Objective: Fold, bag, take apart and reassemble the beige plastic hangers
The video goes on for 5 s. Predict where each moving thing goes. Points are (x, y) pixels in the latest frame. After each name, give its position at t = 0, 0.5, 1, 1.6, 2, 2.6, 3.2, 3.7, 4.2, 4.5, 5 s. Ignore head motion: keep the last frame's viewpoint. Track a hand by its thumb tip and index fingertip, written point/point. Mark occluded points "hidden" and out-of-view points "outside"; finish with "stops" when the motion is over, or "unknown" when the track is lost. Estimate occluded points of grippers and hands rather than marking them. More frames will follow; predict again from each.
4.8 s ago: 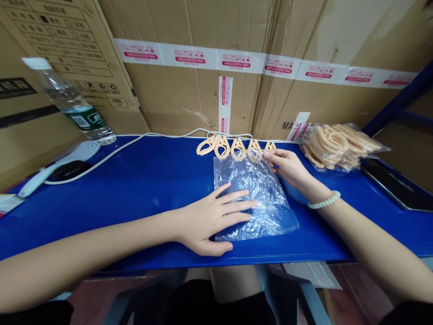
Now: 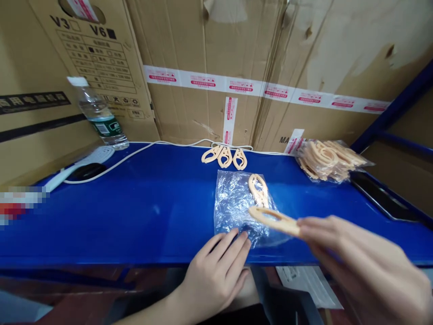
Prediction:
beige folding hanger: (276, 220) (237, 212) (225, 191) stops
beige folding hanger: (239, 159) (239, 159) (239, 159) (239, 159) (249, 161) (280, 229) (254, 205) (255, 187) stops
beige folding hanger: (225, 157) (225, 157) (225, 157) (225, 157) (225, 157) (225, 157) (225, 157) (225, 157) (226, 158) (236, 162) (275, 204)
left hand: (247, 266)/(252, 243) (241, 265)/(246, 250) (239, 267)/(248, 250) (241, 270)/(250, 249) (239, 268)/(250, 249) (240, 267)/(249, 249) (241, 267)/(250, 249) (241, 268)/(251, 248) (239, 265)/(251, 248) stops
right hand: (320, 239)/(302, 230) (251, 247)/(239, 232) (228, 213)/(226, 211) (249, 158)/(235, 151) (258, 164)/(252, 159) (319, 243)/(306, 239) (255, 236)/(257, 239) (253, 201)/(256, 205) (238, 158)/(221, 151) (245, 162)/(237, 159) (308, 218)/(293, 209)

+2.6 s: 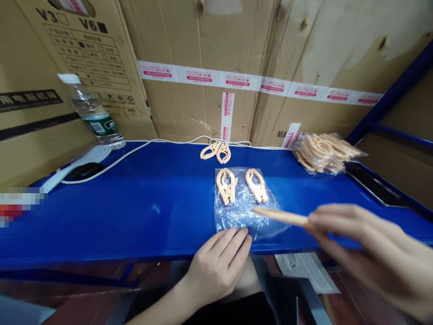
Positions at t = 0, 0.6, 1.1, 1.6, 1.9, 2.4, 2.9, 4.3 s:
beige folding hanger: (281, 217) (255, 197) (255, 180) stops
beige folding hanger: (223, 153) (223, 153) (223, 153) (225, 153) (235, 158) (276, 194) (238, 200) (227, 186)
beige folding hanger: (210, 151) (210, 151) (210, 151) (210, 151) (210, 151) (210, 151) (210, 151) (225, 154)
right hand: (318, 227)/(306, 224) (257, 226)/(258, 229) (254, 193)/(256, 197) (237, 153)/(220, 147) (243, 157)/(236, 155) (306, 205)/(292, 197) (246, 225)/(241, 221) (237, 154)/(231, 157)

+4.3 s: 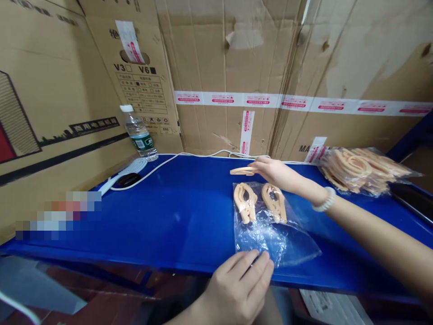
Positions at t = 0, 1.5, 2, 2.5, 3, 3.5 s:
clear plastic bag: (269, 226) (269, 227) (271, 226) (262, 236) (262, 236) (210, 204)
beige folding hanger: (246, 202) (246, 202) (248, 219) (241, 232) (241, 233) (188, 205)
beige folding hanger: (244, 171) (270, 205) (275, 222) (270, 234) (270, 235) (228, 205)
left hand: (263, 283)/(273, 263) (246, 281)/(263, 261) (235, 254)/(242, 259) (226, 247)/(232, 246) (226, 264)/(233, 268) (184, 167)/(183, 174)
right hand: (257, 171)/(250, 173) (306, 264)/(290, 241) (323, 252)/(321, 262) (306, 253)/(298, 247) (316, 272)/(298, 266) (239, 172)/(242, 182)

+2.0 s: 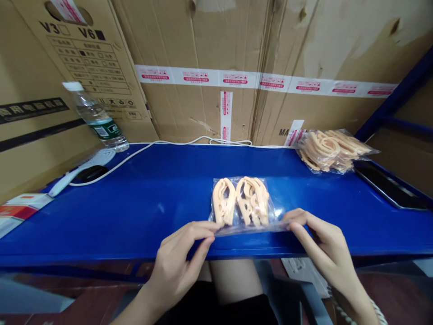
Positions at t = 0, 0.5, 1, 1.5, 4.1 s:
clear plastic bag: (245, 206) (237, 215) (237, 215) (183, 191) (162, 150)
beige folding hanger: (224, 201) (218, 213) (218, 215) (163, 193) hidden
beige folding hanger: (248, 201) (245, 213) (244, 214) (205, 189) hidden
left hand: (209, 235)/(215, 238) (201, 229)/(207, 227) (201, 244)/(208, 247) (151, 153)/(151, 160) (165, 164)/(168, 150)
right hand: (290, 223)/(288, 232) (277, 226)/(270, 222) (284, 241)/(269, 238) (212, 155)/(214, 165) unknown

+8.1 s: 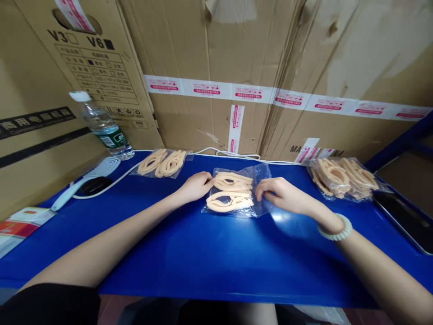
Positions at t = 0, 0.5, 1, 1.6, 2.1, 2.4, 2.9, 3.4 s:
clear plastic bag: (235, 191) (238, 191) (240, 191) (235, 190) (230, 187) (230, 173) (190, 148) (180, 159)
bunch of beige folded hangers: (230, 190) (236, 189) (242, 190) (242, 195) (239, 195) (239, 193) (246, 195) (251, 197)
left hand: (214, 179)/(210, 185) (220, 175)/(218, 174) (225, 181)/(230, 160) (220, 182)/(231, 153) (217, 181)/(231, 154) (210, 178)/(229, 149) (163, 143)/(167, 125) (218, 183)/(221, 165)
right hand: (266, 194)/(257, 202) (266, 190)/(256, 185) (258, 206)/(254, 180) (254, 212)/(248, 185) (258, 202)/(254, 186) (259, 199)/(257, 186) (260, 197)/(259, 185) (285, 200)/(268, 186)

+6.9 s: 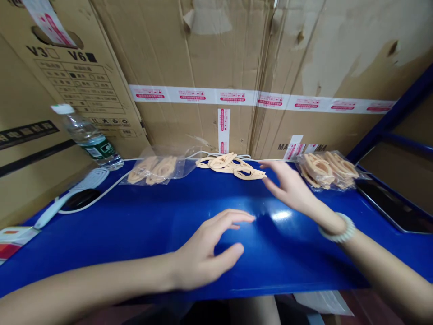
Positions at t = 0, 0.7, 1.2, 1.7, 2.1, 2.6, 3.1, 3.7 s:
beige folding hanger: (250, 173) (247, 182) (234, 217) (233, 204) (236, 200) (240, 203) (237, 212) (238, 218)
left hand: (236, 248)/(247, 227) (225, 206)/(227, 197) (232, 210)/(233, 211) (218, 192)/(216, 189) (219, 196)/(223, 190) (226, 209)/(232, 211) (233, 212)/(239, 203) (236, 212)/(234, 225)

